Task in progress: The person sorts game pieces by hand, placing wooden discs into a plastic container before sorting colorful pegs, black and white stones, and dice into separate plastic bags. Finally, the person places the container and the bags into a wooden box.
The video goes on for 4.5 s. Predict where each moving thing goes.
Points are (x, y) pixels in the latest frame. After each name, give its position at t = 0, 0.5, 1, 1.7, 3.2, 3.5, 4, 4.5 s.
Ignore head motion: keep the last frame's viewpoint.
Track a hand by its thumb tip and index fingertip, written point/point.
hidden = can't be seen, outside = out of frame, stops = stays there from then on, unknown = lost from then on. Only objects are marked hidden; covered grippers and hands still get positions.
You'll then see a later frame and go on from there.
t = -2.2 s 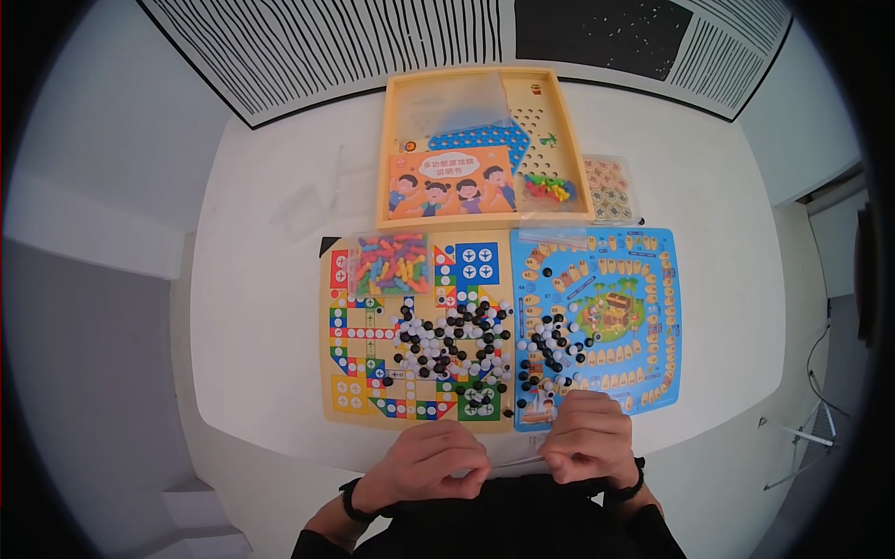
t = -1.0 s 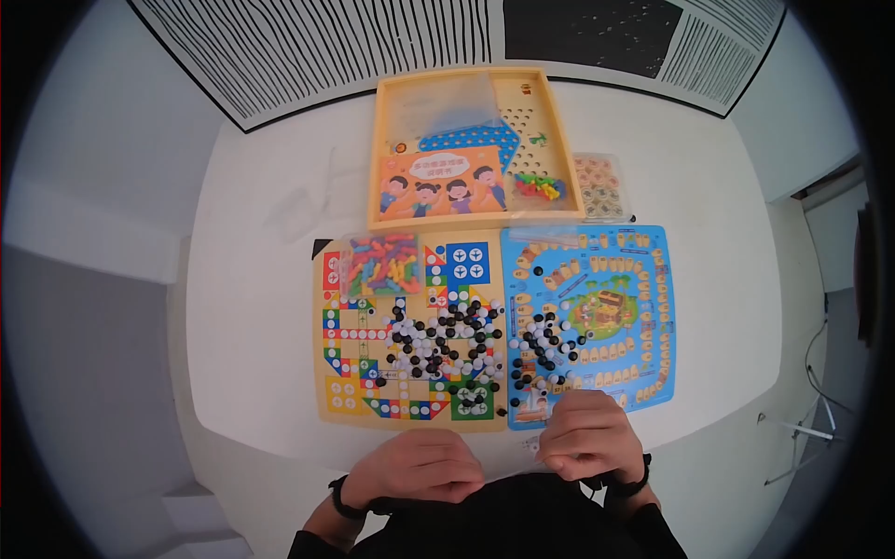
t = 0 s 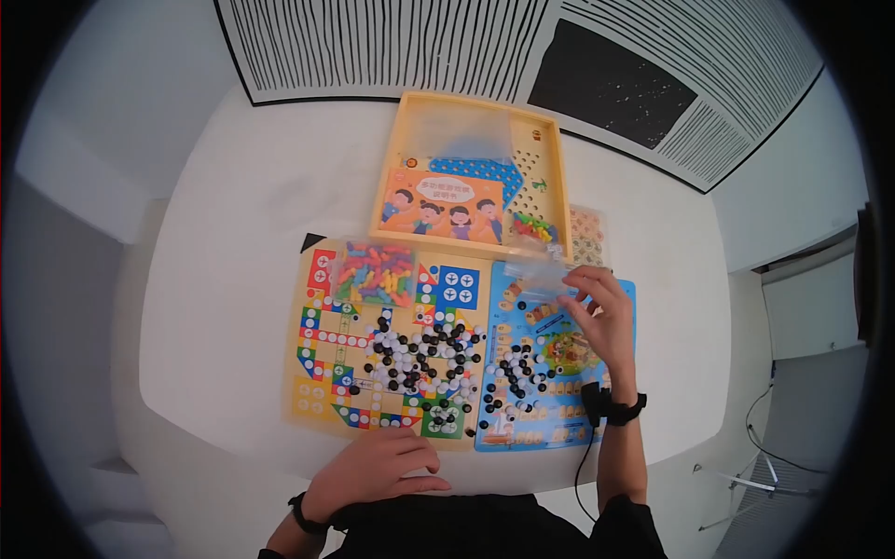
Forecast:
small clear bag of dice: (537, 275) (560, 282) (541, 232) stops
clear square plastic container: (289, 207) (289, 207) (289, 207) (289, 207) (289, 207) (289, 207) (282, 243) (426, 361)
black game stone: (615, 271) (615, 271) (615, 271) (615, 271) (566, 334) (594, 336) (593, 335) hidden
left hand: (446, 491)/(429, 472) (455, 476)/(442, 460) (454, 473)/(447, 452) (451, 465)/(444, 448) (302, 315)/(290, 287) (272, 210)/(257, 182) (231, 228)/(235, 220) (389, 339)/(395, 329)
right hand: (564, 297)/(566, 284) (612, 306)/(618, 291) (577, 233)/(579, 224) (625, 286)/(630, 272) (568, 341)/(565, 335) (603, 331)/(596, 327) (594, 334)/(588, 332) (513, 363)/(519, 327)

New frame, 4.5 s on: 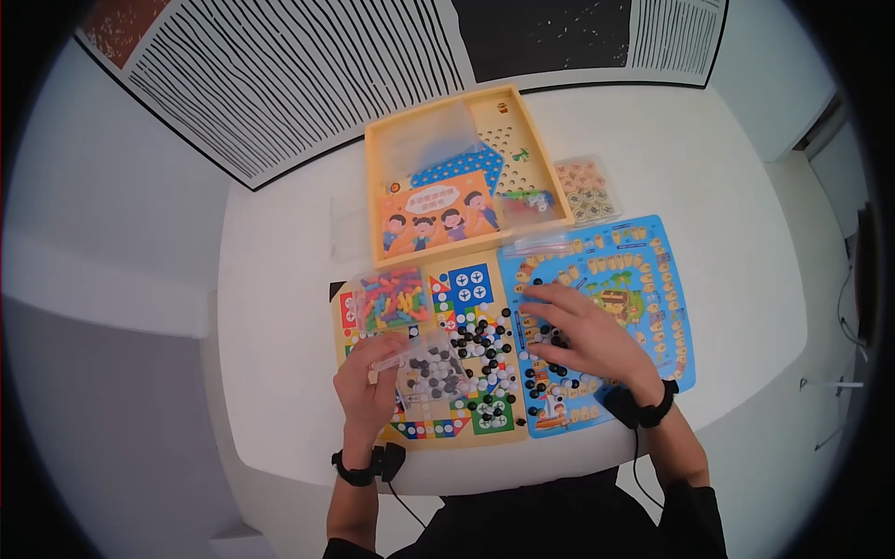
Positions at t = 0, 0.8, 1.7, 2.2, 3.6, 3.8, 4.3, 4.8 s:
clear square plastic container: (427, 369) (461, 290) (454, 286) (449, 283) (461, 284) stops
empty clear zip bag: (538, 242) (538, 242) (538, 242) (538, 242) (538, 242) (538, 242) (538, 242) (527, 216)
left hand: (400, 356)/(399, 347) (443, 280)/(439, 270) (431, 321)/(410, 295) (447, 253)/(443, 243) (406, 422)/(399, 395) (404, 429)/(394, 401) (419, 397)/(412, 377) (341, 281)/(313, 258)
right hand: (533, 346)/(529, 308) (521, 341)/(521, 287) (557, 355)/(551, 328) (501, 354)/(488, 306) (594, 379)/(592, 336) (575, 383)/(570, 344) (564, 318)/(558, 293) (539, 268)/(537, 245)

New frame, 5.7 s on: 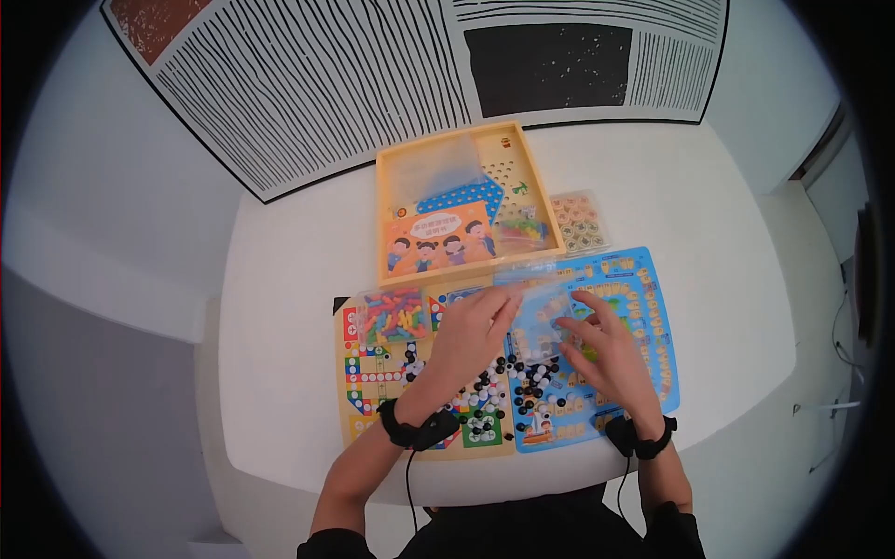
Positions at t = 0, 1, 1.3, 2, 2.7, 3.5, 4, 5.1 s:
clear square plastic container: (537, 319) (530, 295) stops
white game stone: hidden hidden hidden hidden hidden (539, 380) (540, 314) hidden
left hand: (515, 302)/(517, 290) (492, 307)/(481, 274) (462, 384)/(455, 367) (491, 410)/(496, 390) (498, 408)/(496, 396) (479, 412)/(482, 395) (487, 411)/(487, 401) (505, 414)/(505, 404)
right hand: (562, 352)/(559, 327) (558, 335)/(562, 319) (570, 381)/(569, 363) (560, 377)/(560, 367) (538, 389)/(533, 377) (544, 386)/(547, 377) (544, 340)/(545, 322) (575, 370)/(573, 362)

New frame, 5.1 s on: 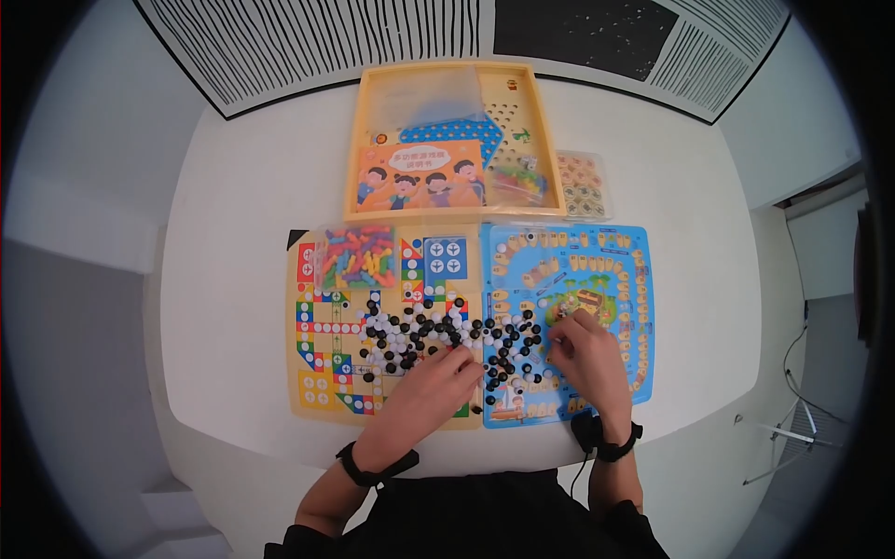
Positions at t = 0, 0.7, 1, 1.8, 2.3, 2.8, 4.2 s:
white game stone: hidden (529, 379) (530, 375) (548, 286) hidden hidden hidden
white game stone: hidden hidden hidden (544, 376) (538, 377) (550, 293) hidden
left hand: (476, 385)/(477, 374) (469, 372)/(475, 357) (473, 368)/(476, 353) (435, 372)/(432, 356) (454, 405)/(459, 384) (453, 397)/(454, 381) (412, 370)/(407, 349)
right hand: (558, 346)/(557, 337) (535, 388)/(534, 374) (535, 382)/(535, 375) (549, 316)/(553, 300) (548, 388)/(551, 377) (556, 308)/(558, 293) (525, 336)/(518, 314)

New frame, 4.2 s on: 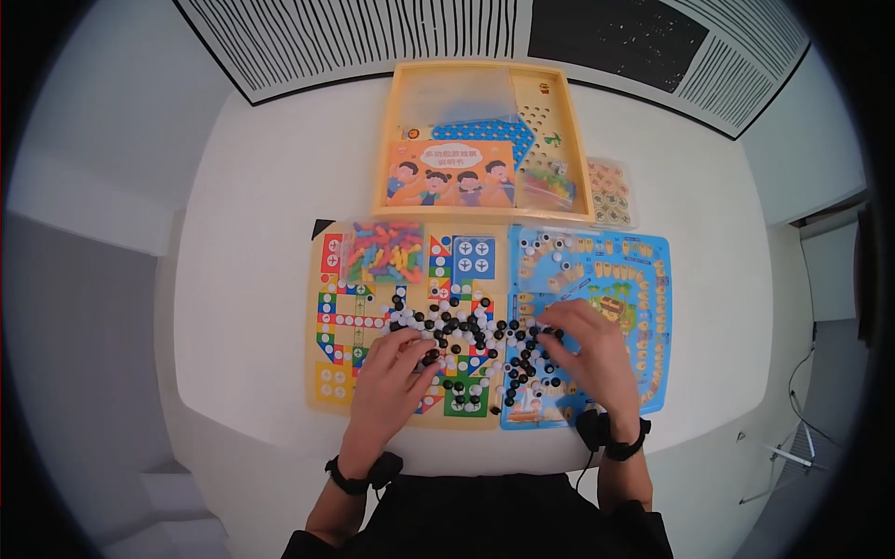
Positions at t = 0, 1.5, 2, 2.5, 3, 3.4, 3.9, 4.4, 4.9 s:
black game stone: hidden hidden (490, 343) (520, 313) (487, 287) (460, 267) stops
left hand: (434, 367)/(431, 346) (483, 351)/(484, 340) (487, 350)/(487, 339) (531, 323)/(535, 312) (524, 277)/(521, 257) (462, 319)/(460, 301) (493, 359)/(497, 331) (493, 361)/(491, 349) (494, 354)/(494, 342)
right hand: (549, 339)/(544, 317) (556, 312)/(554, 293) (580, 347)/(581, 330) (573, 360)/(574, 343) (569, 358)/(570, 342) (567, 358)/(570, 341) (543, 339)/(537, 321) (546, 347)/(546, 335) (546, 346)/(549, 339)

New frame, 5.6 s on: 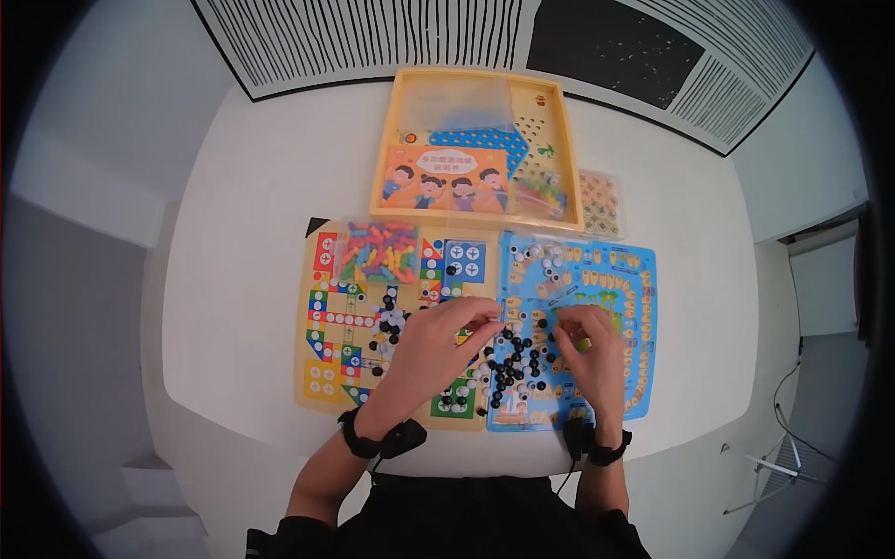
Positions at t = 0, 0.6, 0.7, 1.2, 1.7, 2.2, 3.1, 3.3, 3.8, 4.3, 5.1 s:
black game stone: hidden hidden hidden hidden hidden hidden (469, 270) (456, 250) stops
left hand: (496, 330)/(494, 309) (507, 308)/(510, 294) (512, 312)/(512, 296) (491, 344)/(496, 323) (480, 352)/(485, 336) (471, 358)/(476, 350) (491, 276)/(495, 264) (544, 288)/(548, 267) (446, 379)/(454, 353) (462, 366)/(470, 352) (468, 363)/(465, 354)
right hand: (559, 333)/(565, 319) (534, 347)/(535, 319) (535, 348)/(536, 320) (523, 335)/(518, 318) (522, 340)/(518, 326) (538, 324)/(536, 311) (561, 341)/(562, 323) (558, 342)/(561, 324) (531, 366)/(531, 339) (527, 351)/(525, 339) (539, 334)/(539, 326)

